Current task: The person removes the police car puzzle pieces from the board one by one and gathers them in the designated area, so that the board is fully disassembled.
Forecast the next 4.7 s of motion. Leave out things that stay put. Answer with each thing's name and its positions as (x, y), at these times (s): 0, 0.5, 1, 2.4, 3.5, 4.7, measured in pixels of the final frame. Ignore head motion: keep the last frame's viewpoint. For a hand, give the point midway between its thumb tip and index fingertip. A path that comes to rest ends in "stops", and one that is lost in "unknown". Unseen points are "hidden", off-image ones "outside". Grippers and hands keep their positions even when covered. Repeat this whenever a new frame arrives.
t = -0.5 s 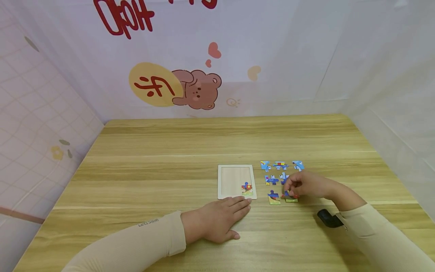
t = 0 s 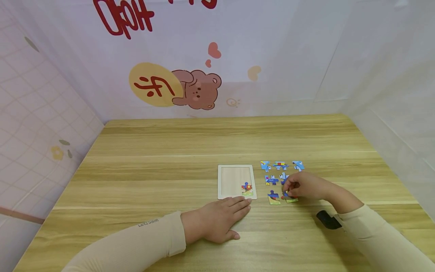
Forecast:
right hand: (288, 196) (288, 198) (288, 197) (274, 185) (249, 183) (245, 190)

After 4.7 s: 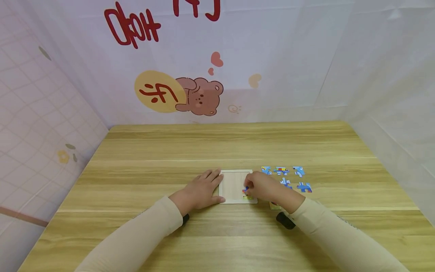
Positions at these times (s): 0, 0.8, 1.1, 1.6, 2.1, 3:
red, blue and yellow-green puzzle corner piece: (247, 193) (247, 193) (246, 192) (261, 184) (287, 184) (310, 200)
right hand: (246, 193) (247, 192) (246, 191) (260, 182) (287, 179) (310, 197)

